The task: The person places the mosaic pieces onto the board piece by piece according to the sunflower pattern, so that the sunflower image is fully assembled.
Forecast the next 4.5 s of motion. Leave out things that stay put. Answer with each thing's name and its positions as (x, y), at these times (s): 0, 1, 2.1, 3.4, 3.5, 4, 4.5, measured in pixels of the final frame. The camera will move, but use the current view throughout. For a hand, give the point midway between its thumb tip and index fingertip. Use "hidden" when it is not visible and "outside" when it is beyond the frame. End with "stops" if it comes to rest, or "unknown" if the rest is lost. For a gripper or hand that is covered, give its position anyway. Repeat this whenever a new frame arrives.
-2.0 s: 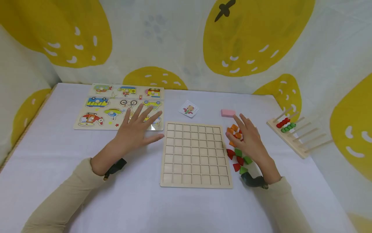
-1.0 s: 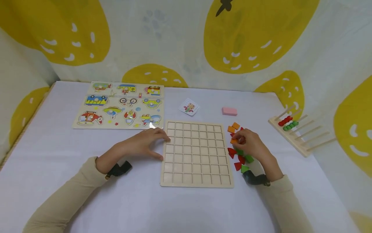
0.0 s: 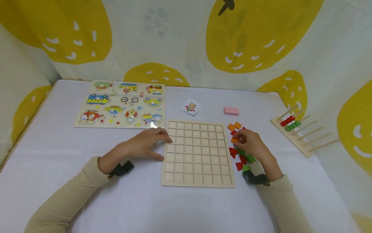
orange square mosaic piece: (235, 140) (214, 134) (196, 134) stops
right hand: (238, 142) (216, 135) (200, 137) (221, 139) (222, 141) (231, 151) (235, 157)

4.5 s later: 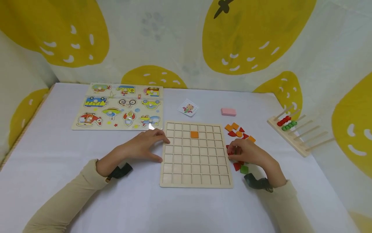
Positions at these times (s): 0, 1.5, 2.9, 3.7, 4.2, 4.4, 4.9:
red triangle mosaic piece: (231, 150) (221, 143) (203, 137) stops
right hand: (233, 157) (223, 145) (204, 138) (207, 136) (221, 137) (228, 135) (244, 131)

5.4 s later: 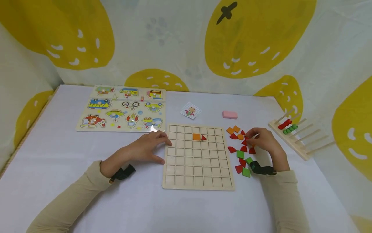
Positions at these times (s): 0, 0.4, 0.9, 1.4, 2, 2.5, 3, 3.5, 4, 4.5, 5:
red triangle mosaic piece: (247, 138) (247, 138) (247, 137) (240, 136) (222, 131) (203, 135) (190, 137) stops
right hand: (250, 139) (249, 140) (248, 138) (242, 138) (225, 133) (206, 136) (193, 138) (192, 138) (192, 138) (201, 138) (218, 137)

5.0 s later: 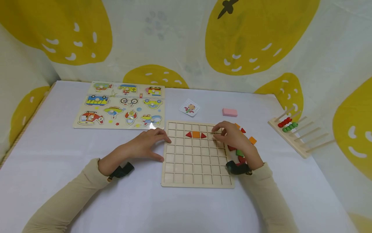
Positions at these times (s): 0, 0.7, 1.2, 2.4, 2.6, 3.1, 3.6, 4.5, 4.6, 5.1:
orange round mosaic piece: hidden hidden (238, 134) (231, 133) (226, 134) (213, 138) (200, 145) (196, 142) stops
right hand: (218, 135) (239, 132) (240, 135) (234, 134) (229, 136) (215, 140) (203, 146) (199, 144) (201, 143) (213, 135)

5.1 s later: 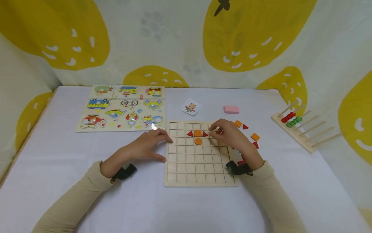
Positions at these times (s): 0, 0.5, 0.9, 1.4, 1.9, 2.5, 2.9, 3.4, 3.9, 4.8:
orange square mosaic piece: (232, 126) (232, 126) (233, 126) (233, 127) (225, 133) (210, 141) (208, 142) stops
right hand: (214, 133) (230, 127) (232, 128) (234, 130) (226, 133) (211, 142) (213, 142) (211, 143) (221, 136) (254, 135)

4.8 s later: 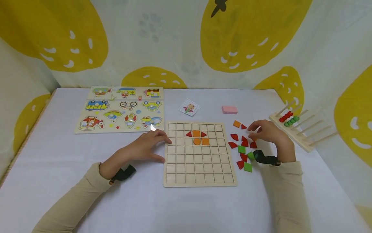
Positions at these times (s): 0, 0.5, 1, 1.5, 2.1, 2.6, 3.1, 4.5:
orange square mosaic piece: (253, 136) (253, 136) (250, 134) (239, 130) (215, 134) (193, 141) (189, 141) (189, 141)
right hand: (252, 135) (254, 137) (253, 135) (242, 131) (216, 135) (194, 143) (192, 143) (223, 123)

